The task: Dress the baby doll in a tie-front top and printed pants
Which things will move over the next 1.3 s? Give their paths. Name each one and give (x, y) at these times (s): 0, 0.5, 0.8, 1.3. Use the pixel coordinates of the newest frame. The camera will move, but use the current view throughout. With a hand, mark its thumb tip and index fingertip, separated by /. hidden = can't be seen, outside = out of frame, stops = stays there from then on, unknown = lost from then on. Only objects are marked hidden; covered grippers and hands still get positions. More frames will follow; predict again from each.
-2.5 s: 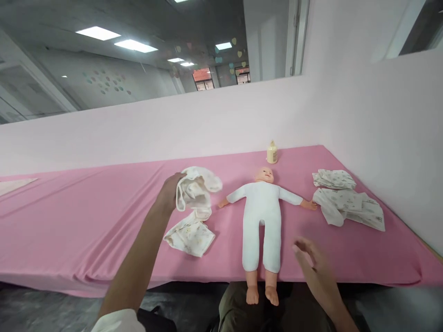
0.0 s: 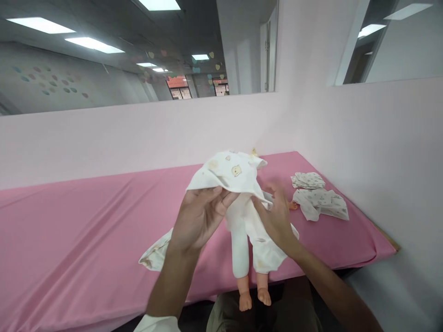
white printed baby top: (242, 192) (245, 263) (239, 254) (227, 256)
left hand: (224, 184)/(228, 177) (232, 249)/(230, 232) (224, 238)/(219, 248) (196, 234)/(185, 241)
right hand: (254, 199)/(260, 190) (247, 239)/(255, 247) (257, 232)/(263, 239) (263, 230)/(278, 239)

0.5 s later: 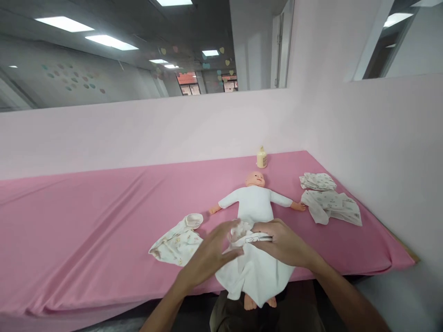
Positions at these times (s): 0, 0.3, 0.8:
white printed baby top: (254, 266) (248, 256) (239, 262)
left hand: (238, 249)/(237, 231) (231, 237)/(226, 247) (204, 231)/(193, 238)
right hand: (254, 240)/(263, 249) (265, 233)/(271, 241) (271, 231)/(287, 242)

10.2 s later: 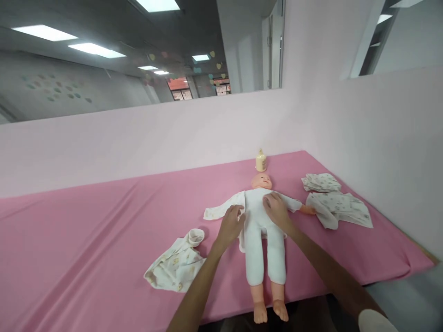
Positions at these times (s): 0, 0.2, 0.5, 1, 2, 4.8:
white printed baby top: (235, 204) (237, 204) (239, 203) (246, 202) (274, 213) (282, 207)
baby doll: (263, 225) (265, 224) (264, 222) (257, 224) (253, 224) (248, 222)
left hand: (243, 214)/(245, 210) (274, 199)/(275, 193) (286, 207)/(288, 195) (277, 199)/(279, 192) (271, 194)/(271, 188) (289, 197)/(284, 198)
right hand: (265, 200)/(263, 202) (295, 216)/(295, 219) (297, 211)/(295, 213) (301, 202)/(298, 201) (283, 208)/(281, 210) (291, 189)/(296, 193)

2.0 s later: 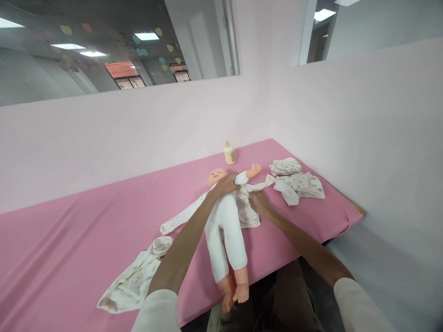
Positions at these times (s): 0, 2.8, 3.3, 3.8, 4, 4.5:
white printed baby top: (244, 205) (251, 197) (246, 184) (244, 191) (240, 193) (240, 193)
baby doll: (223, 219) (220, 219) (225, 217) (231, 215) stops
left hand: (239, 187)/(238, 181) (257, 187)/(253, 189) unknown
right hand: (253, 198)/(251, 200) (257, 179)/(261, 182) (243, 184)/(245, 187) (252, 204)/(254, 198) (252, 207)/(252, 205) (259, 205)/(256, 205)

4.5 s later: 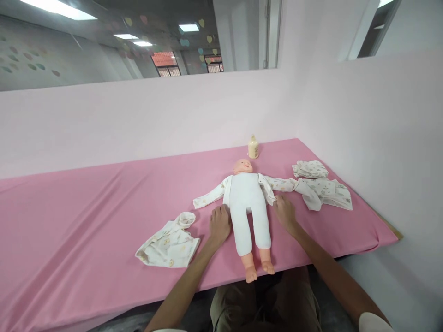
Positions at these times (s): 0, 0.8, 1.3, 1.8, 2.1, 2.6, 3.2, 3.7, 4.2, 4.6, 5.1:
white printed baby top: (260, 186) (247, 188) (239, 190) (242, 188) stops
left hand: (225, 217)/(227, 212) (235, 212)/(235, 211) (231, 185)/(230, 188) (234, 177)/(232, 180) (233, 175)/(235, 177) (237, 175)/(240, 175) (239, 176)/(240, 174) (240, 176)/(244, 176) stops
right hand: (278, 202)/(274, 201) (259, 208)/(253, 205) (259, 188)/(255, 188) (251, 183)/(250, 183) (252, 181)/(252, 182) (248, 169)/(248, 175) (246, 171)/(245, 175) stops

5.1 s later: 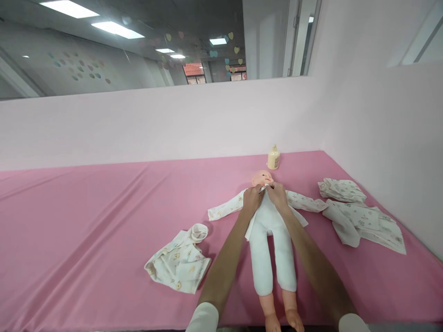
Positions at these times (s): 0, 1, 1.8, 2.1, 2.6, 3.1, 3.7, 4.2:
left hand: (263, 190)/(263, 190) (261, 190)/(258, 194) (261, 188)/(256, 193) (260, 189)/(259, 193) (256, 198)/(257, 199) (259, 200)/(263, 201) (263, 203)/(266, 204) (264, 204)/(267, 205)
right hand: (268, 185)/(264, 190) (263, 189)/(260, 195) (264, 190)/(262, 196) (265, 192)/(261, 196) (274, 197)/(271, 199) (280, 198)/(280, 202) (272, 201)/(265, 202) (269, 203)/(270, 197)

